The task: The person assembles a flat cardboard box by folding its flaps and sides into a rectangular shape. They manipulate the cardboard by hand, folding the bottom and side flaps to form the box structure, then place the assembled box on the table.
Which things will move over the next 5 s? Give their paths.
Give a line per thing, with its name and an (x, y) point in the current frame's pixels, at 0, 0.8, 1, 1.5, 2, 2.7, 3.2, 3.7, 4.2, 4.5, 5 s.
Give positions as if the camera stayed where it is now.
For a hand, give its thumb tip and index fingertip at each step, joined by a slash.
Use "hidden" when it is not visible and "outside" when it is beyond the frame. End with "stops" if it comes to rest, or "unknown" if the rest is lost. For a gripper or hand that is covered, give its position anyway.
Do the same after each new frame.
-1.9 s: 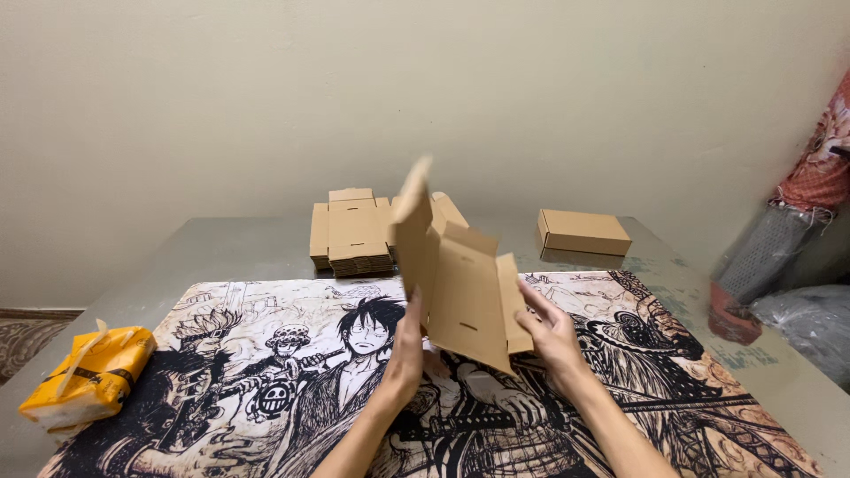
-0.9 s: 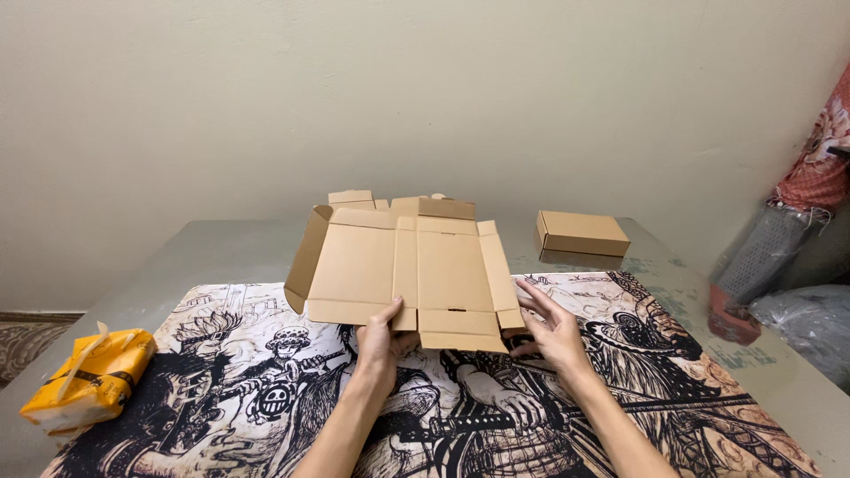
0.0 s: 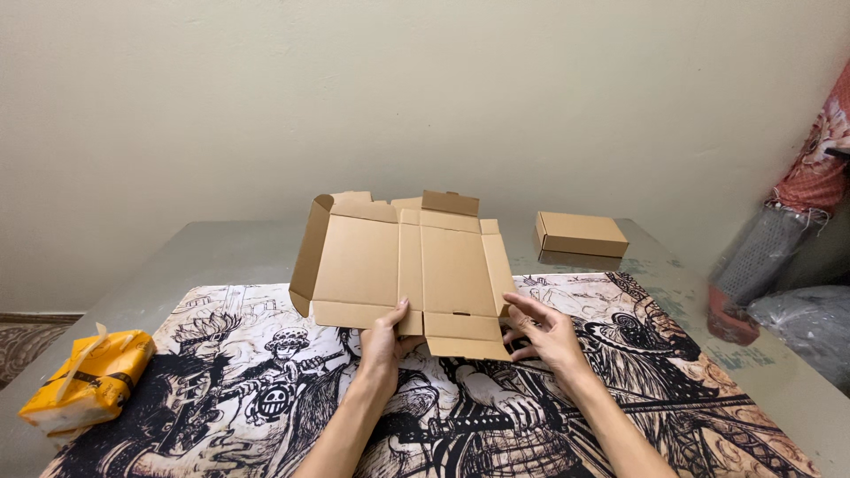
brown folding cardboard box: (412, 272) (428, 281) (432, 278) (437, 278) (445, 286) (470, 287) (484, 268) (455, 258) (446, 263) (468, 265) (473, 262)
left hand: (411, 304)/(404, 314) (417, 310)/(403, 315) (411, 301)/(406, 307) (414, 308)/(418, 318) (414, 316)/(406, 318) (422, 284)/(427, 304) (465, 329)/(461, 323) (413, 306)/(410, 305) (404, 310)/(403, 296) (421, 315)/(414, 294) (442, 307)/(437, 289)
right hand: (510, 314)/(509, 301) (528, 313)/(536, 287) (534, 313)/(548, 281) (540, 308)/(545, 282) (548, 306)/(561, 280) (562, 300)/(567, 296) (567, 299)/(574, 292) (585, 287)/(580, 272) (509, 306)/(529, 294) (526, 309)/(524, 299) (528, 302)/(529, 300)

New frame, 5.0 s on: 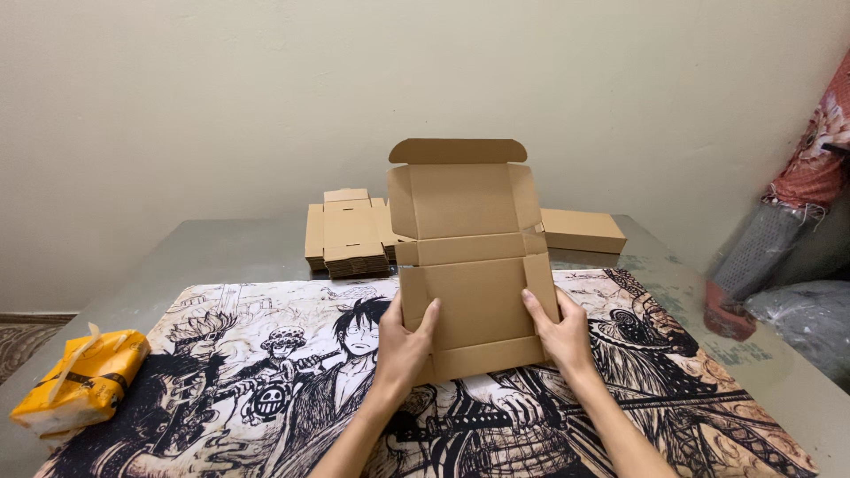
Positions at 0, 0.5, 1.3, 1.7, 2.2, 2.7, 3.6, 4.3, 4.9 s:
brown folding cardboard box: (470, 260) (460, 269) (461, 291) (464, 292) (418, 273) (420, 274) (445, 271) (458, 268) (450, 257)
left hand: (439, 306)/(434, 288) (402, 299)/(410, 293) (391, 291)/(408, 299) (420, 320)/(411, 300) (409, 314)/(388, 305) (425, 324)/(394, 306) (425, 314)/(425, 329) (444, 322)/(441, 311) (434, 310)/(445, 313)
right hand: (526, 300)/(527, 298) (527, 304)/(544, 277) (549, 294)/(556, 309) (567, 285)/(568, 303) (512, 313)/(519, 293) (508, 313)/(514, 283) (498, 325)/(518, 281) (496, 328)/(521, 278) (505, 322)/(520, 281)

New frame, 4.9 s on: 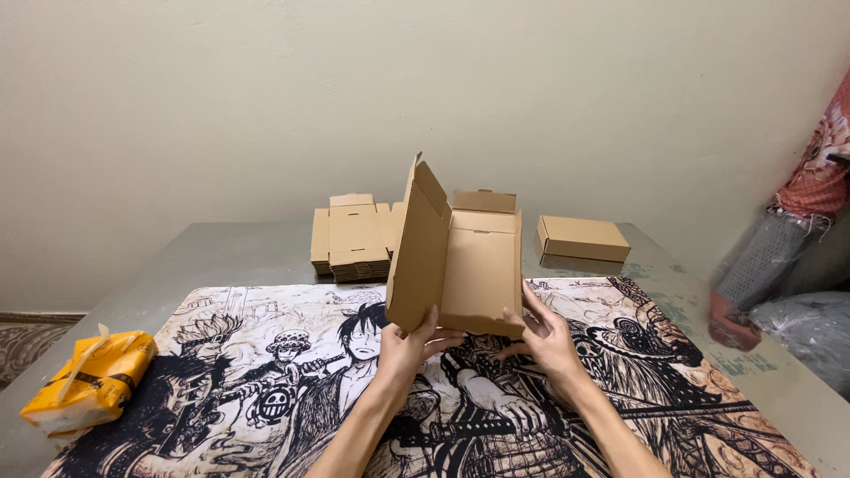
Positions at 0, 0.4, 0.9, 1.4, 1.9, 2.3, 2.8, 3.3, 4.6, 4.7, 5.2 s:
brown folding cardboard box: (454, 262) (471, 255) (456, 278) (455, 278) (448, 280) (480, 258) (493, 259) (508, 268) (486, 284) (497, 291) (514, 289)
left hand: (439, 314)/(449, 318) (449, 319)/(458, 315) (451, 333)/(458, 330) (437, 335)/(453, 351) (443, 341)/(451, 347) (445, 319)/(439, 299) (445, 323)/(428, 301) (492, 362)/(423, 280) (378, 296)/(429, 302) (391, 293)/(429, 295) (479, 348)/(442, 279)
right hand: (508, 326)/(523, 287) (508, 317)/(534, 289) (476, 339)/(486, 314) (454, 364)/(473, 317) (453, 365)/(470, 319) (468, 344)/(483, 325) (470, 345)/(475, 330) (479, 335)/(469, 331) (549, 320)/(504, 309) (530, 328)/(508, 313) (517, 312)/(521, 300)

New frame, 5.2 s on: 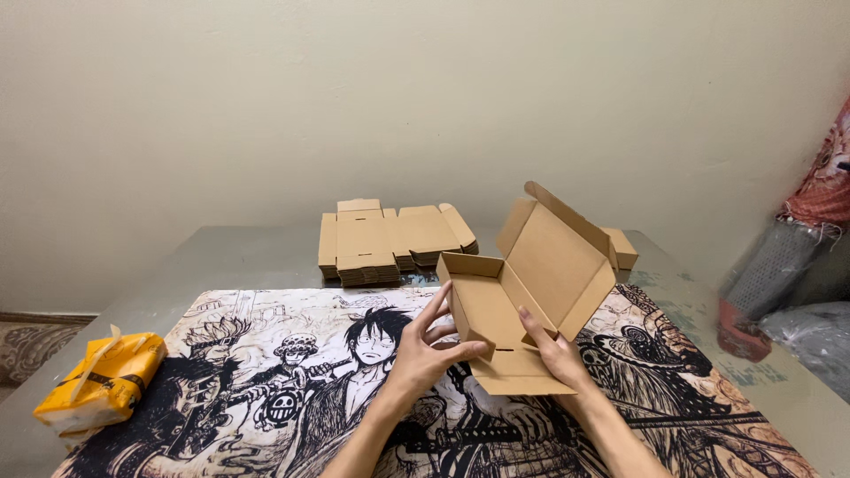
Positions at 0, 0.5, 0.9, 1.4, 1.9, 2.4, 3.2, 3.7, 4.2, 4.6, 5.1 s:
brown folding cardboard box: (521, 295) (525, 288) (518, 285) (494, 265) (522, 263) (507, 295) (536, 328) (521, 314) (490, 294) (480, 298) (515, 310)
left hand: (485, 354)/(448, 284) (434, 352)/(482, 319) (469, 361)/(485, 328) (487, 355)/(482, 343) (507, 354)/(469, 294) (511, 422)/(512, 373) (505, 395)/(496, 385) (498, 391)/(499, 381) (498, 383)/(504, 386) (514, 362)/(507, 359) (465, 342)/(446, 294)
right hand: (524, 318)/(527, 307) (537, 314)/(526, 315) (539, 313)/(531, 330) (520, 324)/(512, 306) (534, 319)/(529, 311) (492, 363)/(487, 369) (506, 345)/(518, 330) (508, 340)/(516, 347) (520, 320)/(528, 337) (532, 326)/(520, 329) (561, 312)/(549, 317)

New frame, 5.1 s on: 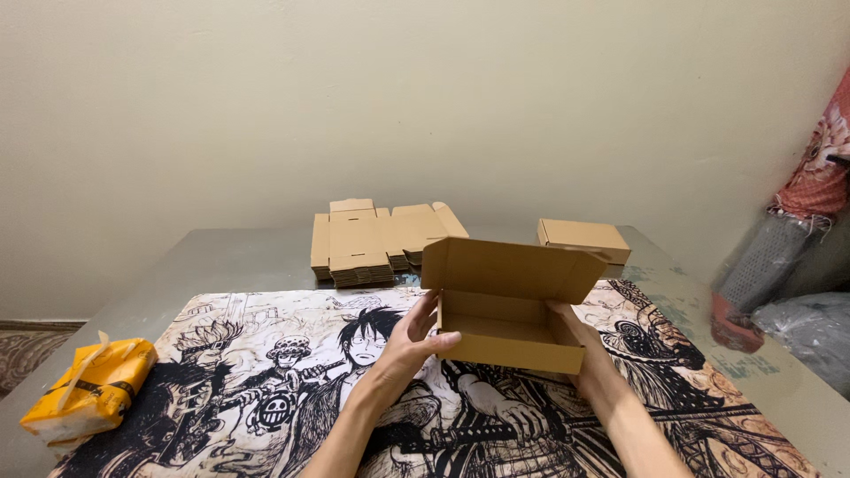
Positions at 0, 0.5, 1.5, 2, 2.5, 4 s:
brown folding cardboard box: (507, 308) (496, 289) (467, 319) stops
left hand: (456, 341)/(437, 293) (441, 322)/(430, 297) (451, 312)/(431, 305) (442, 302)/(425, 292) (437, 299)/(409, 268) (439, 301)/(428, 294)
right hand: (553, 309)/(542, 314) (554, 306)/(556, 298) (539, 305)/(527, 298) (523, 320)/(530, 301) (522, 308)/(535, 280) (522, 310)/(524, 284)

